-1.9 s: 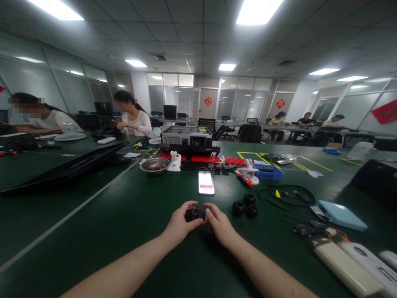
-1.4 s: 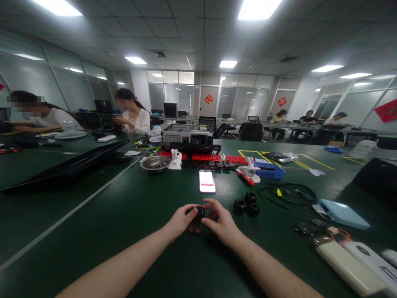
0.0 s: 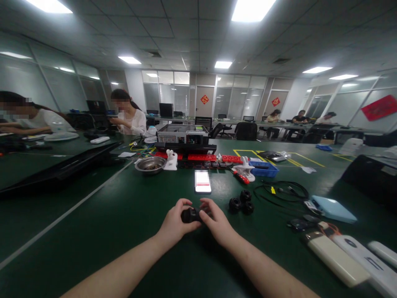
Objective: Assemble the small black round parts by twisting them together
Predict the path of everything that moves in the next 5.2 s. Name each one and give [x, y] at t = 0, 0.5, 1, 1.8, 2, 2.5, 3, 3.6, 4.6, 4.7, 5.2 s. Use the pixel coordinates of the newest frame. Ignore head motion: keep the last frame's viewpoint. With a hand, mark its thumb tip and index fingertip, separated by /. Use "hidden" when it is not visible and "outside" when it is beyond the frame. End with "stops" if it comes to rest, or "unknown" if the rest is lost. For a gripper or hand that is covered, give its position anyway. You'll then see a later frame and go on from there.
left hand: [199, 222]/[192, 205] [195, 211]/[194, 212] [198, 221]/[195, 207] [198, 220]/[196, 205] [197, 218]/[196, 205] [196, 211]/[194, 209] [197, 219]/[196, 202] [198, 221]/[197, 207] [199, 223]/[197, 208] [198, 223]/[198, 207] [195, 210]/[195, 213]
right hand: [200, 213]/[200, 204] [197, 224]/[197, 210] [203, 204]/[200, 217] [203, 204]/[198, 219] [200, 209]/[198, 220] [197, 218]/[197, 209] [199, 211]/[200, 221] [202, 206]/[200, 219] [202, 205]/[204, 222] [201, 206]/[203, 221] [195, 228]/[200, 213]

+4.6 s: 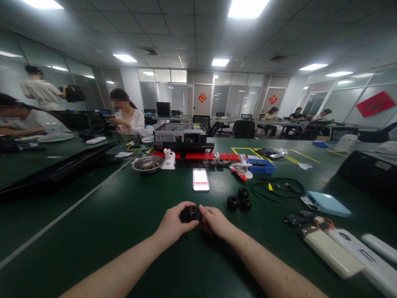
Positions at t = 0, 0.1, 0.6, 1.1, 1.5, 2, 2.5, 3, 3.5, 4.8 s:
left hand: [196, 222]/[195, 207] [196, 222]/[195, 206] [193, 208]/[193, 211] [194, 217]/[193, 203] [193, 207]/[193, 207] [197, 225]/[198, 207] [195, 212]/[193, 208] [197, 223]/[197, 208] [193, 209]/[195, 209] [196, 220]/[196, 203]
right hand: [200, 203]/[201, 220] [198, 205]/[201, 219] [193, 226]/[197, 212] [200, 203]/[201, 218] [197, 219]/[196, 209] [199, 203]/[201, 219] [194, 221]/[195, 210] [198, 205]/[201, 218] [194, 220]/[196, 209] [199, 206]/[201, 218]

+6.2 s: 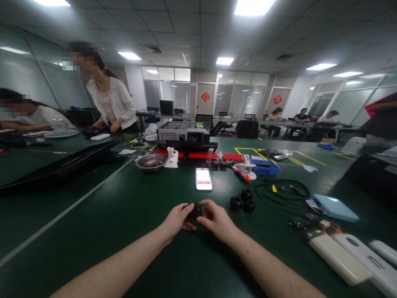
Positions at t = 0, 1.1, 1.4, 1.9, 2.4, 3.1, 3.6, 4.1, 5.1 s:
left hand: [194, 202]/[196, 209] [192, 202]/[193, 202] [197, 214]/[197, 201] [195, 203]/[197, 206] [197, 213]/[197, 200] [192, 205]/[192, 201] [190, 202]/[195, 202] [194, 207]/[194, 206] [194, 208]/[194, 203]
right hand: [199, 218]/[199, 206] [199, 215]/[199, 204] [204, 203]/[202, 215] [200, 221]/[198, 204] [201, 210]/[201, 216] [199, 216]/[199, 206] [198, 220]/[198, 209] [198, 216]/[199, 212] [199, 213]/[199, 213]

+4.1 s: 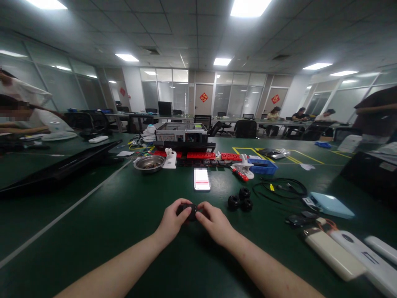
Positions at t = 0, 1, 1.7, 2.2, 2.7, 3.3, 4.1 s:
left hand: [192, 207]/[191, 206] [192, 208]/[192, 203] [190, 202]/[192, 208] [189, 201]/[193, 206] [193, 211]/[193, 205] [188, 200]/[194, 208] [201, 222]/[202, 206]

